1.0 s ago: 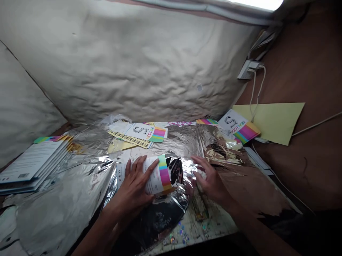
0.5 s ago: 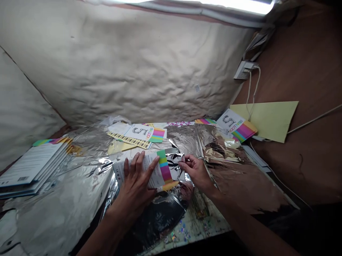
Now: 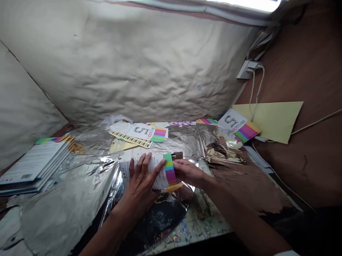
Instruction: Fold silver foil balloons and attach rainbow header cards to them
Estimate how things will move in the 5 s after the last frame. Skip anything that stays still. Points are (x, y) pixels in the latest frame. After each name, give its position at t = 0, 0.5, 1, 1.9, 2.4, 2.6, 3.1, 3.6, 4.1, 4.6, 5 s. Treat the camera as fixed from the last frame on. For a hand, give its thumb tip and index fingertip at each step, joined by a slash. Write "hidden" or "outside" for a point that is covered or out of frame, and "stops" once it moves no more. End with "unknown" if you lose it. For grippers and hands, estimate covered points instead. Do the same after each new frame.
white balloon packet with rainbow header: (151, 173) (144, 165) (157, 198) (162, 207) (169, 211) (169, 212) (169, 212) (171, 214) (167, 219) (164, 205) (162, 209)
left hand: (162, 189)/(165, 160) (163, 178)/(150, 152) (157, 173)/(160, 166) (160, 173)/(159, 170) (152, 179)/(159, 176) (155, 181)/(165, 178) (159, 185)/(163, 183) (160, 186)/(165, 184) (156, 189)/(157, 181) (161, 169)/(164, 175) (169, 174)/(164, 180)
right hand: (173, 162)/(164, 167) (168, 166)/(181, 140) (165, 171)/(162, 168) (166, 174)/(164, 173) (171, 174)/(169, 175) (172, 174)/(165, 168) (168, 185)/(166, 184) (167, 184)/(168, 184) (169, 183)/(168, 180) (173, 172)/(174, 177) (173, 176)/(169, 176)

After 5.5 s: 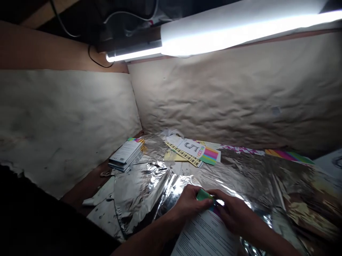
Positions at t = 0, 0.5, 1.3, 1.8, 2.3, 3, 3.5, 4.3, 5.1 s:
white balloon packet with rainbow header: (206, 231) (199, 217) (237, 241) (233, 243) (234, 214) (150, 169) (118, 152) (110, 149) (110, 149)
silver foil number balloon: (163, 188) (163, 188) (163, 188) (163, 188) (163, 188) (163, 188) (163, 188) (149, 184) (150, 176)
left hand: (214, 201)/(208, 204) (195, 174)/(194, 177) (205, 179)/(215, 194) unknown
right hand: (217, 206)/(210, 201) (221, 185)/(216, 192) (224, 193)/(219, 190) (223, 199)/(218, 197) (234, 185)/(229, 185) (227, 186)/(224, 178) (193, 174)/(191, 167) (154, 158)/(155, 160) (170, 154)/(168, 147)

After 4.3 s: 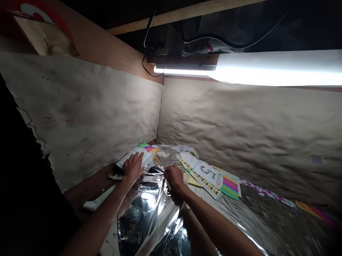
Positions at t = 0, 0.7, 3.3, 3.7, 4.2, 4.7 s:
silver foil number balloon: (158, 203) (166, 195) outside outside outside outside
left hand: (143, 166)/(144, 153) (144, 150)/(149, 163) (143, 148)/(134, 137) outside outside outside
right hand: (167, 172)/(167, 175) (190, 174)/(189, 166) (318, 244)/(309, 219) (280, 206)/(279, 207) (254, 222)/(251, 205) unknown

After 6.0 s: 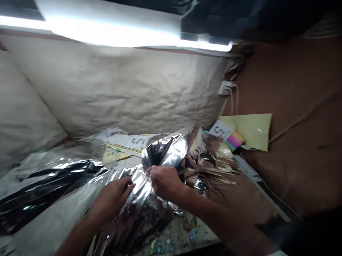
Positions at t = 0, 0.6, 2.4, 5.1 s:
silver foil number balloon: (152, 181) (137, 193) (160, 216) (151, 165)
left hand: (136, 185)/(134, 191) (112, 204)/(107, 212) (130, 208)/(138, 210) (142, 165)/(143, 166)
right hand: (159, 179)/(156, 177) (125, 249)/(127, 204) outside/(167, 247) (143, 179)/(139, 152)

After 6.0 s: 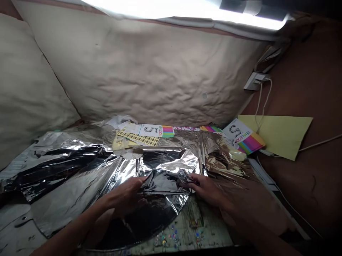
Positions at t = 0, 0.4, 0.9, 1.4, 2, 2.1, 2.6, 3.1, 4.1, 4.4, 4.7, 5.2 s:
silver foil number balloon: (168, 174) (166, 180) (165, 182) (168, 183) (167, 168) (169, 169) (167, 166) (169, 166) (170, 186) (171, 175) (169, 173) (174, 190)
left hand: (147, 183)/(156, 187) (144, 194)/(146, 171) (152, 220)/(157, 187) (147, 190)/(152, 192) (152, 157)/(149, 154) (161, 164)/(160, 153) (164, 166)/(165, 155) (161, 163)/(160, 151) (157, 193)/(159, 178) (162, 204)/(165, 197) (163, 185)/(160, 185) (164, 216)/(154, 179)
right hand: (188, 184)/(187, 187) (187, 192)/(182, 170) (183, 193)/(179, 172) (195, 201)/(187, 191) (184, 167)/(190, 172) (184, 166)/(190, 171) (175, 173)/(173, 159) (176, 172)/(178, 157) (182, 204)/(169, 195) unknown

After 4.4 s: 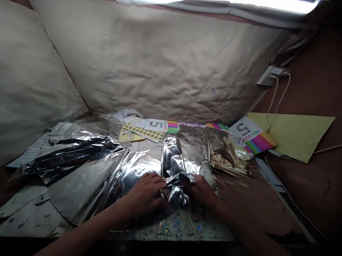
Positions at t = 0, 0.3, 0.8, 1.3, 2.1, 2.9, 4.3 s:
silver foil number balloon: (175, 169) (173, 167) (178, 184) (180, 200) (179, 189) (178, 184) (179, 187)
left hand: (165, 196)/(168, 190) (167, 179)/(163, 179) (167, 208)/(159, 172) (165, 241)/(176, 206) (169, 196)/(169, 195) (174, 184)/(170, 162) (183, 193)/(181, 171)

